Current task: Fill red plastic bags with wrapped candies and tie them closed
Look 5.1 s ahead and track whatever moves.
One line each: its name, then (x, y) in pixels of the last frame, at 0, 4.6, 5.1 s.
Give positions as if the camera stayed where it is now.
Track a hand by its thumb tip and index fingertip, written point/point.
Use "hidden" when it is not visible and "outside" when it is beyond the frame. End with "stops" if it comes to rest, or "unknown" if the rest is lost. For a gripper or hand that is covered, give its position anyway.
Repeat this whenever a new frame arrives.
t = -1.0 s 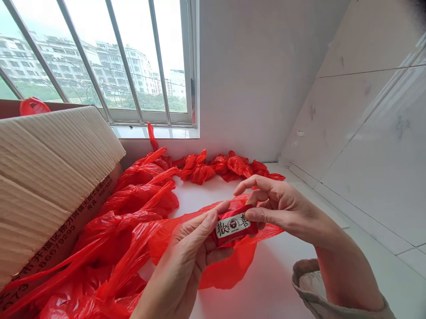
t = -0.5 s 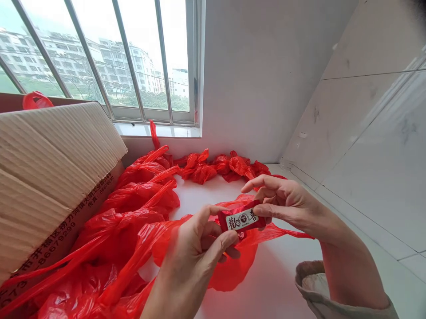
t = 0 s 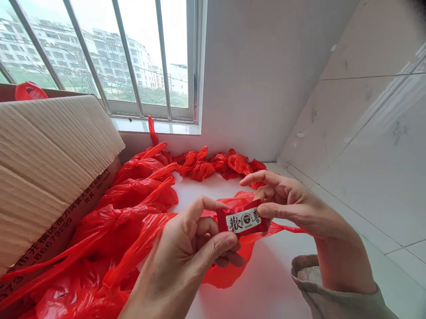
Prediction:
dark red and black candy: hidden (234, 234) (225, 216)
right hand: (258, 214)/(245, 188) (245, 225)/(251, 237) (242, 217)/(230, 209)

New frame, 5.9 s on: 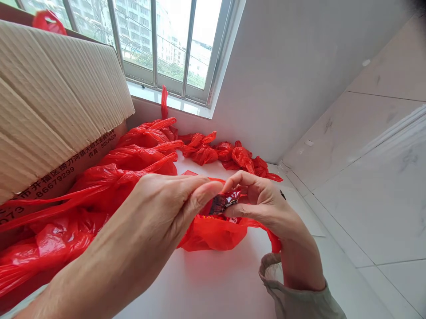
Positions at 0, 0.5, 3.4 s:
red plastic bag of candies: (214, 228) (214, 228) (207, 223)
left hand: (215, 192)/(214, 210) (214, 196)/(211, 211) (174, 258)/(178, 277)
right hand: (225, 216)/(226, 199) (224, 207)/(223, 198) (206, 206)/(207, 209)

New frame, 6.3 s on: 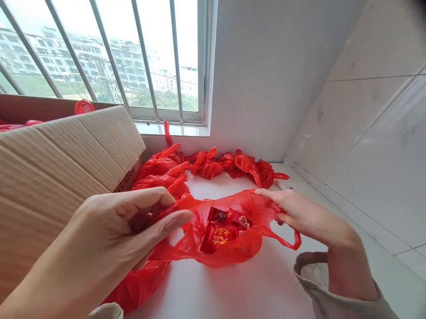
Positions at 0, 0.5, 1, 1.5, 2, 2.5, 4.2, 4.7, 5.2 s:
red plastic bag of candies: (225, 232) (224, 217) (227, 227) (232, 215) (225, 233) (225, 244) (222, 235) (223, 207) (222, 219)
right hand: (277, 213)/(251, 198) (288, 164)/(294, 161) (287, 197)/(282, 184) (293, 157)/(299, 159) (270, 176)/(274, 175) (233, 217)/(229, 203) (246, 195)/(246, 203) (252, 186)/(251, 191) (252, 192)/(244, 190)

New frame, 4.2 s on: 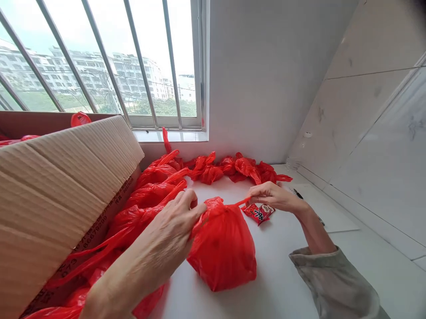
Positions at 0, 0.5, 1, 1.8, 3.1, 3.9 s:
red plastic bag of candies: (223, 246) (224, 215) (224, 228) (217, 246) (196, 222) (191, 171)
right hand: (247, 202)/(248, 210) (254, 190)/(253, 196) (254, 198)/(246, 196) (211, 211)/(211, 216) (191, 210)/(188, 210) (205, 167)/(205, 164)

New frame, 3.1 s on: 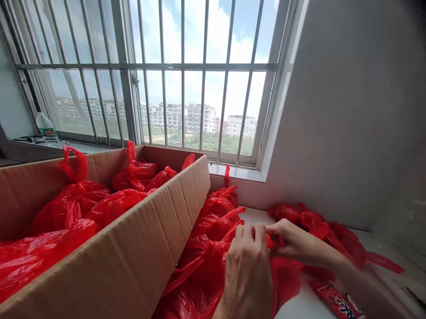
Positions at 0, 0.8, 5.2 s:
red plastic bag of candies: (278, 275) (257, 206) (257, 206)
red plastic bag of candies: hidden (293, 240) (301, 285)
right hand: (268, 255)/(262, 253) (268, 205)/(267, 202) outside

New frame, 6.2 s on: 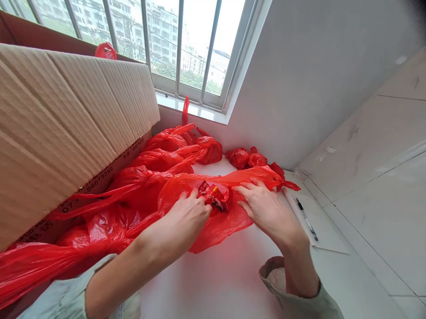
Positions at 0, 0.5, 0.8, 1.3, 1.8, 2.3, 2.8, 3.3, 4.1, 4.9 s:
red plastic bag of candies: (216, 208) (219, 205) (217, 218) (219, 212) (217, 219) stops
red wrapped candy: hidden hidden hidden hidden (219, 194) (222, 192) (227, 191) (226, 188) (221, 192) (221, 191)
left hand: (192, 219)/(205, 222) (176, 211)/(181, 227) (194, 208)/(204, 215) (195, 214)/(206, 217) (222, 205)/(214, 208) (221, 189)/(214, 199) (223, 194)/(218, 198) (223, 188)/(222, 197) (219, 181)/(214, 193) (225, 189)/(219, 195)
right hand: (243, 200)/(237, 201) (250, 214)/(256, 219) (251, 221)/(244, 235) (229, 204)/(223, 207) (220, 202)/(226, 205) (218, 200)/(221, 203) (220, 201)/(221, 201) (221, 197)/(220, 197) (229, 183)/(227, 194) (224, 194)/(222, 196)

